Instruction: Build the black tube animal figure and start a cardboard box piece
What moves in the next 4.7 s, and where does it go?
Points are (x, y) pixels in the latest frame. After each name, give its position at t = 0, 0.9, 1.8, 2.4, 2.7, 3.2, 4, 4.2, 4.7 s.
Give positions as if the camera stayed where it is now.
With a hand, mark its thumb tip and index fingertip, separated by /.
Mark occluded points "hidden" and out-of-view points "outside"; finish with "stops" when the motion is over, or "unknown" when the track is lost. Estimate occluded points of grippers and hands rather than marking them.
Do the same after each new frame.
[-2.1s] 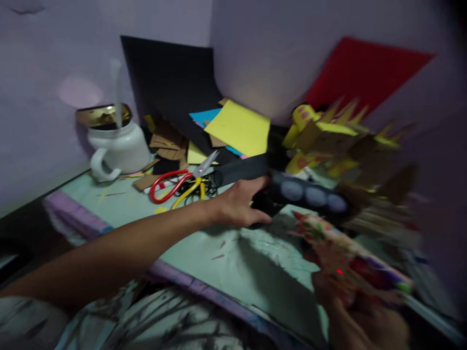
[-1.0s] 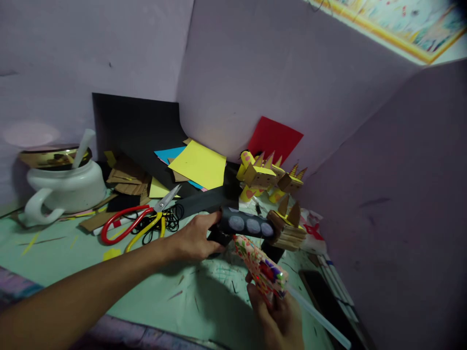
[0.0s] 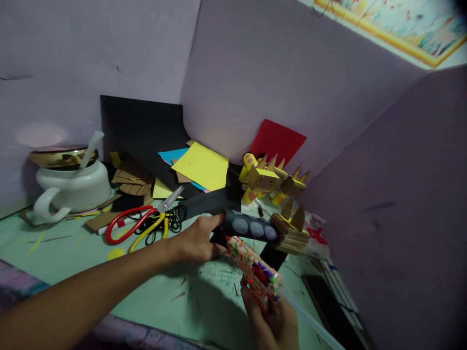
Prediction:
black tube animal figure with cardboard head: (259, 229) (252, 225) (251, 227) (251, 236) (252, 237) (249, 228) stops
floral patterned hot glue gun: (255, 269) hidden hidden (271, 222) (271, 222) (271, 222) hidden hidden hidden
left hand: (224, 250)/(236, 226) (224, 244)/(231, 217) (223, 246)/(230, 226) (223, 245)/(235, 231) (223, 245)/(232, 234) (223, 236)/(231, 225) stops

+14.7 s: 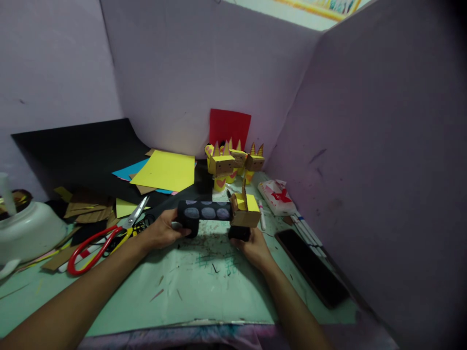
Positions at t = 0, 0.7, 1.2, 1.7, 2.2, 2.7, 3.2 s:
left hand: (188, 230)/(191, 222) (190, 233)/(194, 215) (188, 230)/(182, 207) (190, 244)/(196, 223) (192, 229)/(193, 214) (189, 233)/(190, 210) (196, 220)/(191, 209)

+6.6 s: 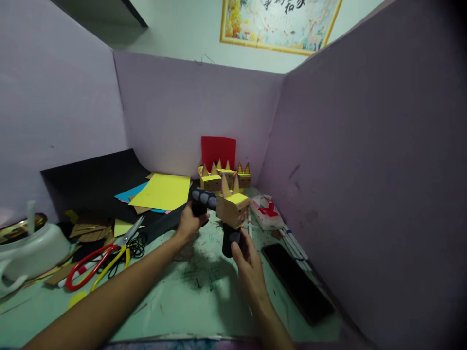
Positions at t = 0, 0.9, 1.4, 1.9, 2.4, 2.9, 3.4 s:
black tube animal figure with cardboard head: (215, 203) (200, 229) (200, 227) stops
left hand: (209, 215)/(201, 204) (177, 243)/(169, 224) (176, 242)/(180, 230) (175, 240)/(181, 231) (176, 242)/(180, 233) (178, 242)/(182, 231) (177, 242)/(183, 229)
right hand: (231, 244)/(236, 228) (217, 247)/(220, 236) (216, 244)/(219, 239) (217, 245)/(220, 240) (216, 244)/(220, 238) (217, 242)/(220, 232) (216, 242)/(220, 233)

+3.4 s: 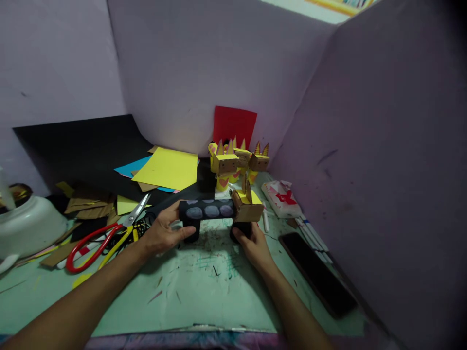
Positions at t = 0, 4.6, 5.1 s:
black tube animal figure with cardboard head: (215, 210) (212, 225) (215, 212)
left hand: (194, 227)/(200, 213) (179, 242)/(177, 217) (186, 236)/(190, 209)

